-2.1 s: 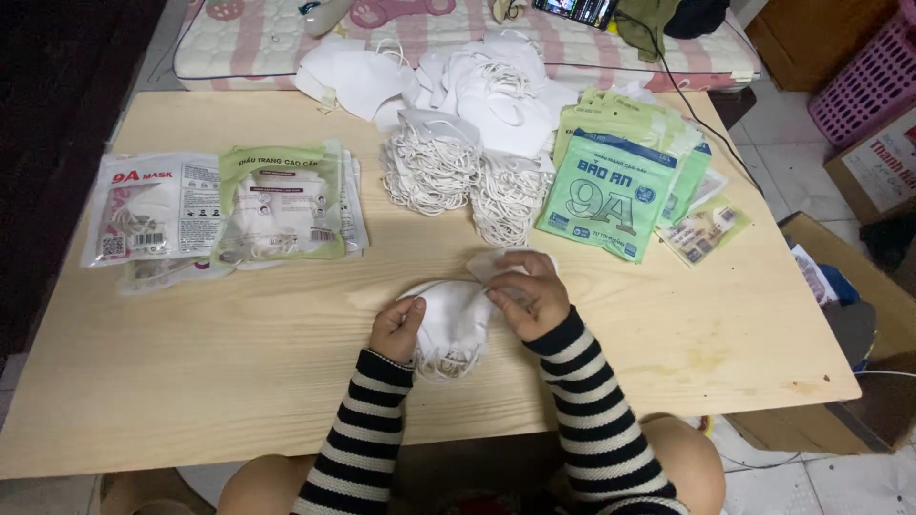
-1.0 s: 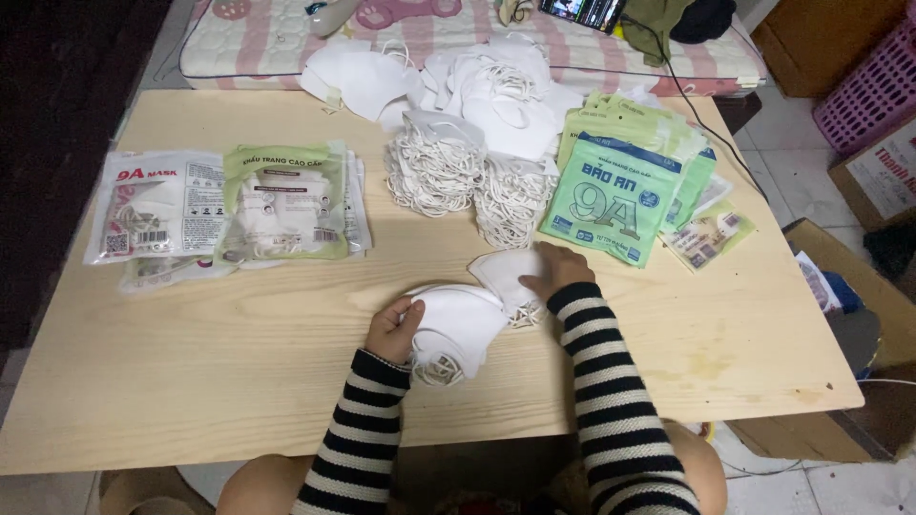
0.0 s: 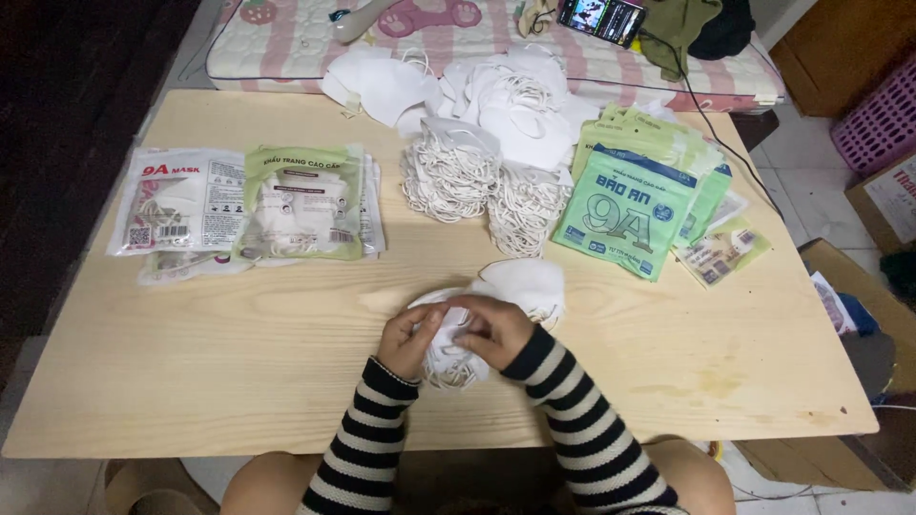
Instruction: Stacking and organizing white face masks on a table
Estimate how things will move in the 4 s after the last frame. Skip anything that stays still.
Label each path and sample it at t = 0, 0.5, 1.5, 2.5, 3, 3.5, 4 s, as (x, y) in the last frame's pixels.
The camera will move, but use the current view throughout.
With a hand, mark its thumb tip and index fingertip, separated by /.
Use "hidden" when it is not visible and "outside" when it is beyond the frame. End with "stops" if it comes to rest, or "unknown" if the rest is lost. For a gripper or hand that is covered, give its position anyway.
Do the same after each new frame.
left hand: (443, 312)/(451, 306) (443, 309)/(454, 307) (421, 304)/(424, 303) (435, 301)/(441, 298) (430, 297)/(446, 304) (440, 306)/(444, 298) (430, 310)/(445, 306)
right hand: (453, 340)/(449, 299) (462, 319)/(462, 292) (534, 280)/(554, 262) (454, 300)/(452, 289) (455, 303)/(458, 290) (481, 281)/(480, 272) (535, 284)/(551, 264)

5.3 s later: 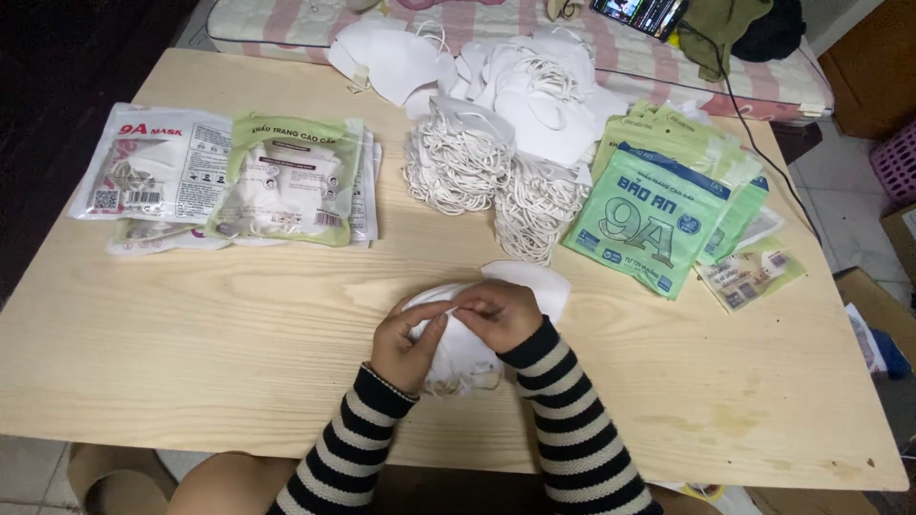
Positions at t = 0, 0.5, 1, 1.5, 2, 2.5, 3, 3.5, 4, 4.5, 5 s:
stack of white face masks: (458, 343) (458, 331) (446, 327) (447, 327) (454, 343) (459, 335) (455, 333) (453, 340) (444, 323) (447, 321) (441, 327)
small pile of white face masks: (535, 285) (535, 285) (535, 285) (535, 285) (535, 285) (535, 285) (535, 285) (535, 285) (515, 296) (474, 313) hidden
left hand: (444, 316)/(449, 304) (431, 308)/(432, 304) (409, 302)/(414, 302) (410, 305)/(427, 291) (447, 322)/(445, 304) (440, 315)/(444, 313) (438, 306)/(437, 303) (436, 304)/(437, 301) (412, 293)/(416, 289) (417, 297)/(428, 283) (423, 297)/(441, 288)
right hand: (454, 312)/(453, 301) (493, 283)/(493, 273) (543, 295)/(561, 274) (544, 280)/(541, 253) (443, 316)/(444, 294) (463, 294)/(470, 270) (477, 289)/(480, 280) (472, 296)/(474, 288) (541, 295)/(558, 283) (484, 299)/(488, 266) (442, 302)/(448, 277)

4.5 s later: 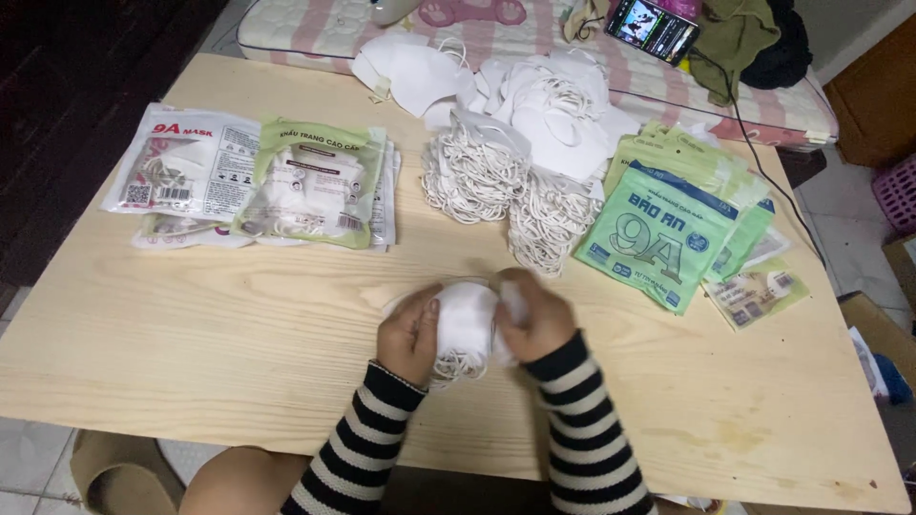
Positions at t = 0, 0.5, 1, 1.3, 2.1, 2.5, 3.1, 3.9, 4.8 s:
stack of white face masks: (461, 326) (454, 332) (340, 296) (350, 298) (461, 313) (461, 315) (463, 326) (466, 324) (456, 316)
bunch of white face masks: hidden hidden (437, 330) (428, 337) (518, 298) (530, 284) stops
left hand: (433, 301)/(443, 288) (438, 302)/(455, 294) (290, 286)/(292, 276) (297, 286)/(299, 271) (438, 284)/(441, 276) (436, 282)/(447, 277) (438, 279)/(459, 278) (442, 288)/(453, 275) (439, 280)/(451, 272)
right hand: (497, 306)/(501, 274) (456, 307)/(463, 283) (453, 309)/(474, 267) (432, 329)/(453, 274) (541, 285)/(563, 246) (548, 278)/(558, 262) (484, 298)/(488, 288) (535, 282)/(563, 253) (479, 290)/(489, 282)

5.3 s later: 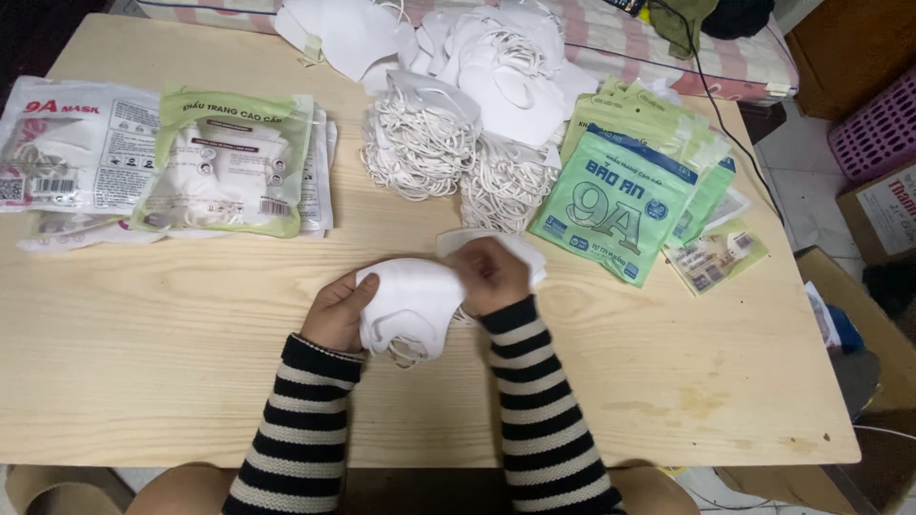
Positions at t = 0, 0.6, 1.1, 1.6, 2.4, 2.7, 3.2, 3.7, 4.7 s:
white face mask: hidden hidden hidden hidden (487, 257) (492, 253) (423, 306) hidden hidden
right hand: (454, 259)/(459, 253) (501, 258)/(515, 240) (453, 269)/(459, 259) (470, 257)/(479, 248) (500, 263)/(514, 242) (520, 239)/(529, 238) (441, 284)/(450, 273) (493, 258)/(506, 244) (511, 247)/(529, 238)

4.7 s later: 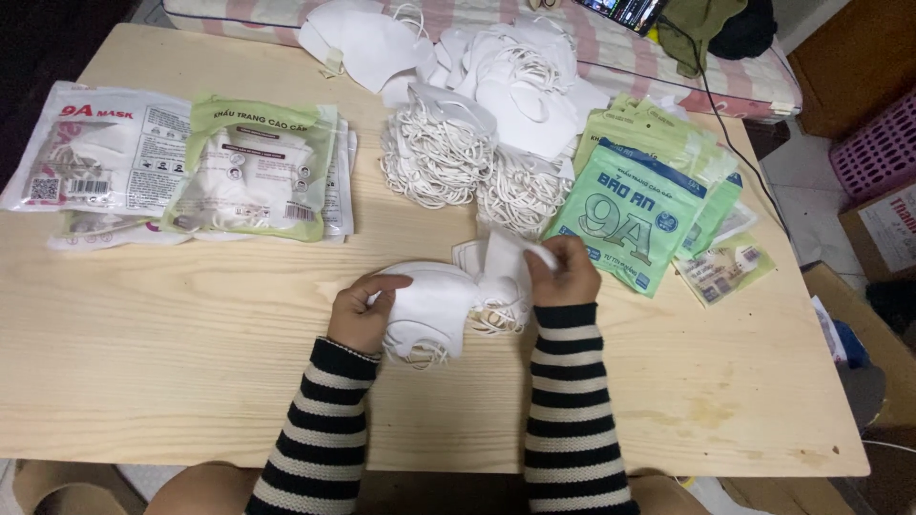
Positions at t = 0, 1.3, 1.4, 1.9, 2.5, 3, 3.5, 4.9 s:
white face mask: hidden (497, 270) (496, 269) (516, 271) (437, 302) (456, 284) (439, 310) hidden
left hand: (392, 288)/(409, 279) (398, 280)/(395, 275) (396, 278)/(399, 273) (387, 273)/(397, 270) (389, 269)/(406, 278) (401, 277)/(411, 278) (402, 272)/(417, 282) (396, 281)/(408, 275)
right hand: (525, 253)/(543, 246) (504, 276)/(528, 248) (508, 273)/(528, 252) (544, 249)/(557, 238) (458, 274)/(469, 259) (495, 253)/(497, 248) (461, 274)/(463, 270) (545, 243)/(550, 234)

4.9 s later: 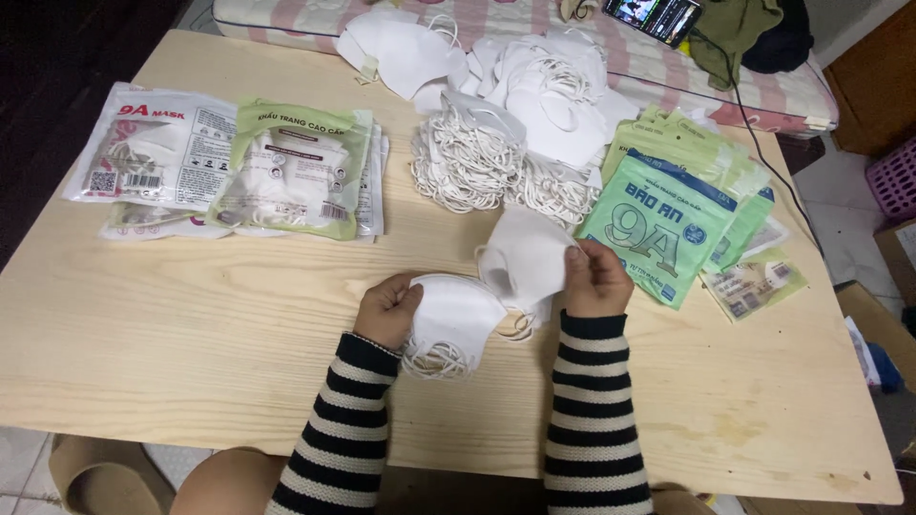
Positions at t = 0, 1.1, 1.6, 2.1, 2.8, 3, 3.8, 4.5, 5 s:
stack of white face masks: (451, 322) (455, 321) (452, 319) (455, 316) (449, 322) (455, 314) (449, 318) (508, 265) (509, 265)
bunch of white face masks: (527, 305) (511, 280) (533, 255) (466, 276) (483, 274) (454, 294) hidden hidden hidden
white face mask: (527, 257) (462, 309) hidden hidden hidden hidden hidden hidden hidden
white face mask: hidden hidden hidden hidden hidden hidden (394, 263) (431, 272) (448, 281)
left hand: (421, 282)/(432, 277) (429, 284)/(436, 276) (425, 285)/(433, 279) (420, 278)/(429, 274) (419, 289)/(419, 262) (416, 284)/(424, 268) (362, 256)/(370, 251) (386, 255)/(392, 249) (406, 255)/(409, 271)
right hand: (570, 251)/(575, 242) (531, 278)/(551, 254) (578, 249)/(587, 249) (506, 265)/(511, 261) (522, 260)/(530, 255) (490, 273)/(500, 267) (483, 272)/(495, 261) (516, 257)/(538, 225) (545, 244)/(547, 244)

